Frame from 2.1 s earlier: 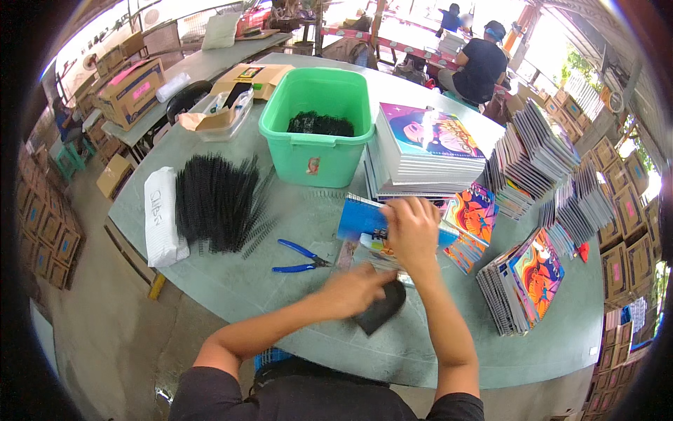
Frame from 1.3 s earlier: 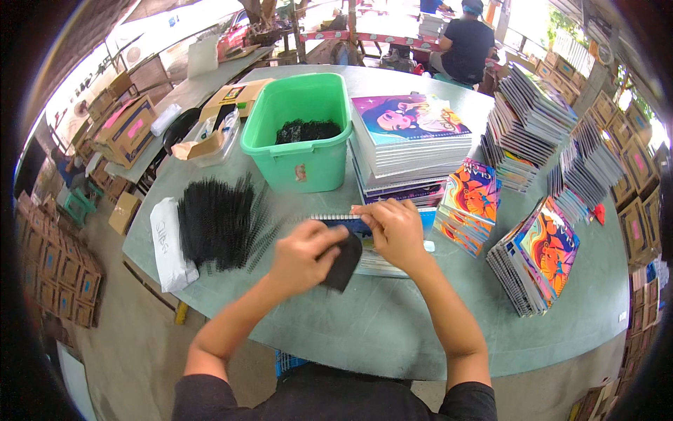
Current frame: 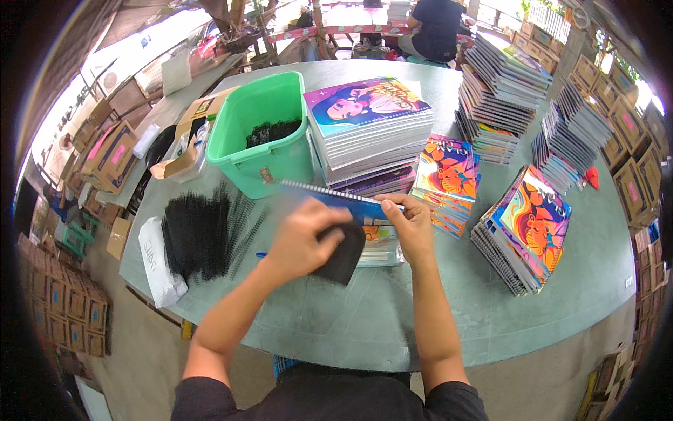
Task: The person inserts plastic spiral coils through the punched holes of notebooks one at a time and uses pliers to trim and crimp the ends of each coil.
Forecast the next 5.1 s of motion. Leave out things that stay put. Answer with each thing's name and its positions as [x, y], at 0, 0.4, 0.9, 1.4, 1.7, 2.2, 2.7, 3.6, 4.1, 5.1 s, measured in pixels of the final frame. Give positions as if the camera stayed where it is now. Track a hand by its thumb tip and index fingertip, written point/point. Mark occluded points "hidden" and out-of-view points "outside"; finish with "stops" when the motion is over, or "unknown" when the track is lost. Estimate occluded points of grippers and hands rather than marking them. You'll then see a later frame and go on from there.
black rubber pad: [340, 253] [352, 215] [377, 251] [364, 297] stops
blue-handled pliers: [263, 255] [263, 255] [263, 255] [263, 255] [263, 255] [277, 260] [263, 228] [260, 236] [263, 231] [287, 258]
colorful notebook with blue back: [345, 205] [373, 210] [339, 206] [330, 215] [328, 212] [339, 212] [338, 216] [338, 218] [334, 213] [542, 214]
black plastic spiral coil: [318, 191] [327, 191] [337, 191] [326, 201] [327, 200] [335, 197] [339, 202] [340, 206] [328, 199] [514, 204]
left hand: [334, 227]/[340, 209] [337, 201]/[339, 183] [371, 237]/[377, 218] [391, 221]/[400, 206] [396, 225]/[396, 209] [278, 274]/[277, 251] [283, 230]/[278, 224] [278, 245]/[283, 241] [282, 235]/[279, 232] [295, 263]/[297, 253]
right hand: [382, 202]/[377, 198] [400, 193]/[378, 186] [399, 197]/[381, 183] [384, 222]/[381, 219] [388, 223]/[386, 213] [302, 205]/[297, 192] [291, 210]/[269, 207] [289, 212]/[287, 197] [274, 178]/[271, 151] [520, 167]/[525, 171]

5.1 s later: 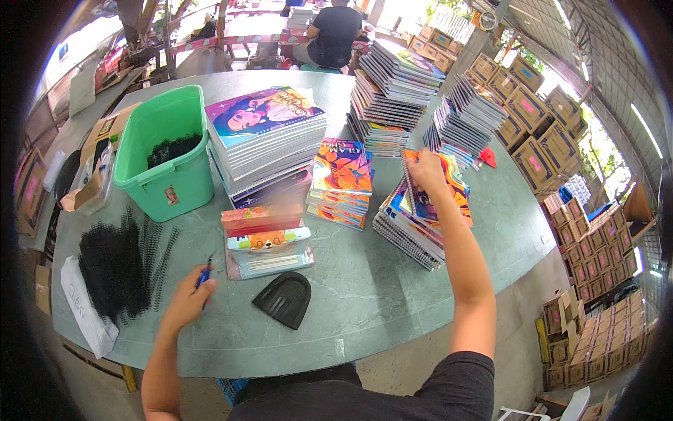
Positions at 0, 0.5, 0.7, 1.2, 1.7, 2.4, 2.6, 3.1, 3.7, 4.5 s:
blue-handled pliers: [204, 276] [198, 270] [200, 275] [203, 277] [205, 279] [191, 281] stops
colorful notebook with blue back: hidden hidden hidden hidden hidden [359, 182] [361, 192] [282, 168] [257, 211] [282, 212]
colorful notebook with blue back: hidden hidden hidden hidden hidden hidden hidden hidden [249, 194] [276, 199]
colorful notebook with blue back: [342, 166] [342, 166] [342, 166] [342, 166] [342, 168] [357, 127] [379, 114] [284, 119] [246, 183] [273, 192]
left hand: [213, 279]/[212, 270] [207, 278]/[192, 261] [207, 282]/[193, 265] [210, 284]/[194, 267] [211, 284]/[196, 267] [262, 266]/[248, 237] [331, 238]/[326, 214] [258, 183]/[255, 138] [185, 213]/[185, 194] [229, 192]/[237, 183]
right hand: [412, 154]/[418, 157] [404, 155]/[404, 153] [400, 167]/[401, 163] [326, 202]/[324, 186] [316, 202]/[311, 183] [394, 167]/[403, 149] [444, 211]/[467, 194] [349, 198]/[354, 170] [289, 205]/[306, 181] [333, 174]/[330, 177]

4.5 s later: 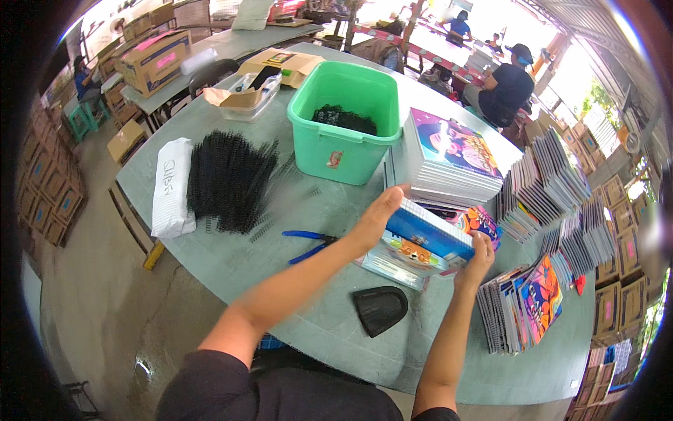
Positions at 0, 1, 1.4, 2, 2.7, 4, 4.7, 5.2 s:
black rubber pad: [380, 309] [380, 309] [380, 309] [380, 309] [380, 309] [369, 230] [375, 250] [382, 249]
colorful notebook with blue back: [426, 238] [413, 242] [416, 236] [409, 234] [407, 233] [406, 233] [400, 227] [409, 228]
black plastic spiral coil: hidden [313, 254] [333, 211] [327, 206] [341, 193] [351, 204] [369, 194] [386, 194]
left hand: [402, 196]/[405, 191] [326, 196]/[335, 186] [369, 213]/[368, 207] [363, 212]/[358, 205] [354, 199]/[347, 190] [352, 216]/[360, 206] [370, 225]/[385, 212] [386, 219]/[396, 208]
right hand: [479, 233]/[474, 233] [387, 242]/[384, 231] [377, 212]/[388, 204] [378, 209]/[380, 198] [377, 205]/[380, 197] [403, 223]/[407, 222] [413, 230]/[414, 222] [436, 243]/[438, 236]

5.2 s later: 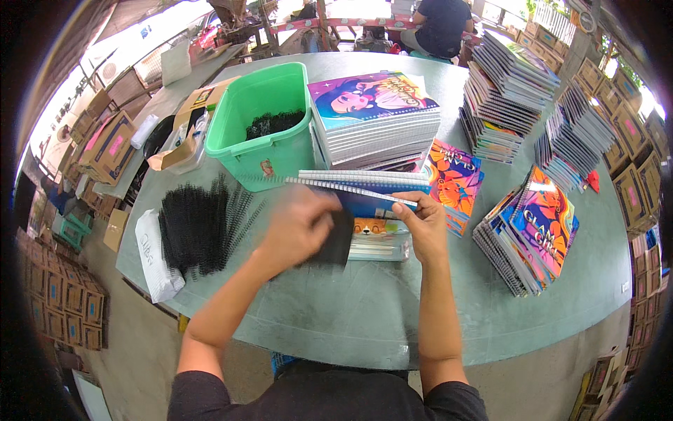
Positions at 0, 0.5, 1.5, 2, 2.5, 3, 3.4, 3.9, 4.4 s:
black rubber pad: [332, 238] [355, 220] [380, 291] stops
blue-handled pliers: [272, 253] [272, 253] [272, 253] [272, 253] [284, 254] [273, 227] [268, 224] [271, 226] [277, 263]
colorful notebook with blue back: [355, 204] [377, 203] [348, 211] [338, 210] [338, 216] [325, 219] [322, 221] [324, 215] [330, 209]
black plastic spiral coil: [310, 183] [361, 190] [339, 197] [338, 194] [339, 201] [350, 194] [355, 196] [356, 191] [349, 186]
left hand: [317, 208]/[321, 194] [336, 209]/[338, 192] [386, 244]/[388, 227] [407, 221]/[409, 207] [280, 273]/[283, 248] [290, 232]/[298, 229] [288, 225]/[285, 217] [294, 229]/[289, 228] [288, 263]/[277, 242]
right hand: [391, 209]/[392, 200] [411, 195]/[392, 198] [394, 210]/[389, 194] [397, 218]/[387, 213] [375, 221]/[377, 198] [300, 202]/[282, 196] [296, 204]/[279, 201] [293, 200]/[289, 181] [342, 211]/[320, 182]

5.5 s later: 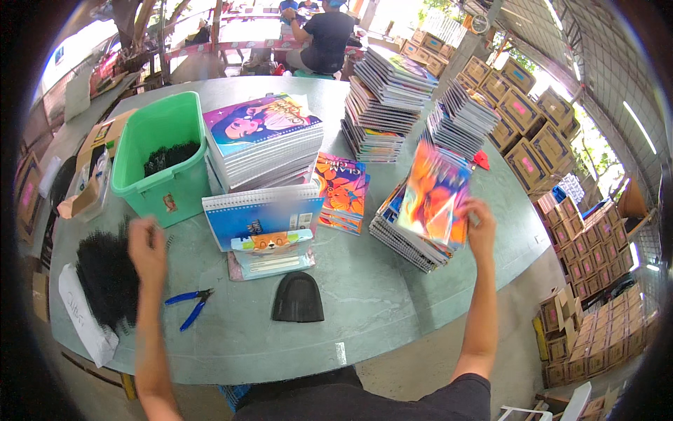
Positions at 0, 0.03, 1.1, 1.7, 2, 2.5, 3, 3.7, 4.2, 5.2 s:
black rubber pad: [298, 298] [298, 298] [298, 298] [298, 298] [298, 298] [298, 298] [298, 298] [298, 298] [300, 311] [204, 237]
colorful notebook with blue back: [263, 220] [263, 220] [263, 220] [250, 220] [243, 230] [247, 229] [251, 225] [243, 226] [246, 225] [240, 223]
black plastic spiral coil: hidden hidden hidden hidden [140, 287] [141, 264] [157, 254] [157, 242] [159, 235] [160, 226]
left hand: [159, 230]/[155, 220] [145, 215]/[141, 206] [159, 315]/[150, 308] [161, 295]/[153, 294] [159, 298]/[151, 300] [177, 254]/[170, 228] [204, 237]/[198, 233] [186, 232]/[179, 225] [300, 283]/[295, 265] [189, 227]/[180, 214]
right hand: [468, 211]/[467, 204] [465, 218]/[465, 210] [399, 169]/[409, 152] [237, 204]/[237, 191] [224, 226]/[221, 215] [217, 236]/[217, 218] [212, 231]/[214, 220] [209, 227]/[205, 210] [219, 225]/[218, 213] [245, 225]/[245, 218]

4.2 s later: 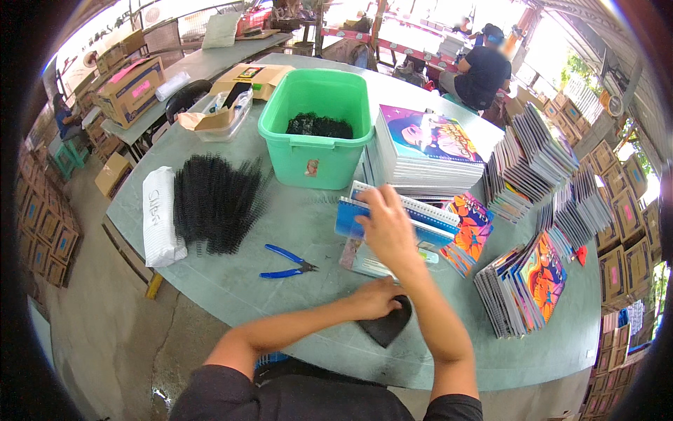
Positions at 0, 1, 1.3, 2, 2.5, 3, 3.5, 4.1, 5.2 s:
black rubber pad: [386, 321] [360, 222] [365, 260] [344, 299] [341, 302] [358, 235] [351, 253] [340, 277] [335, 281]
colorful notebook with blue back: [393, 227] [383, 223] [375, 224] [384, 223] [378, 226] [384, 225] [410, 222] [387, 230] [379, 226]
black plastic spiral coil: [318, 199] [338, 195] [353, 203] [373, 210] [369, 205] [377, 208] [396, 204] [344, 218] [328, 200]
left hand: [399, 296]/[402, 279] [340, 202]/[341, 188] [360, 245]/[365, 227] [361, 213]/[361, 203] [351, 276]/[350, 261] [345, 233]/[350, 215] [344, 274]/[351, 259] [341, 234]/[344, 214] [336, 267]/[336, 246]
right hand: [361, 212]/[367, 202] [387, 225]/[390, 218] [389, 225]/[391, 214] [368, 218]/[370, 208] [364, 212]/[371, 209] [381, 212]/[385, 205] [371, 297]/[367, 284] [392, 238]/[395, 221] [369, 214]/[372, 206]

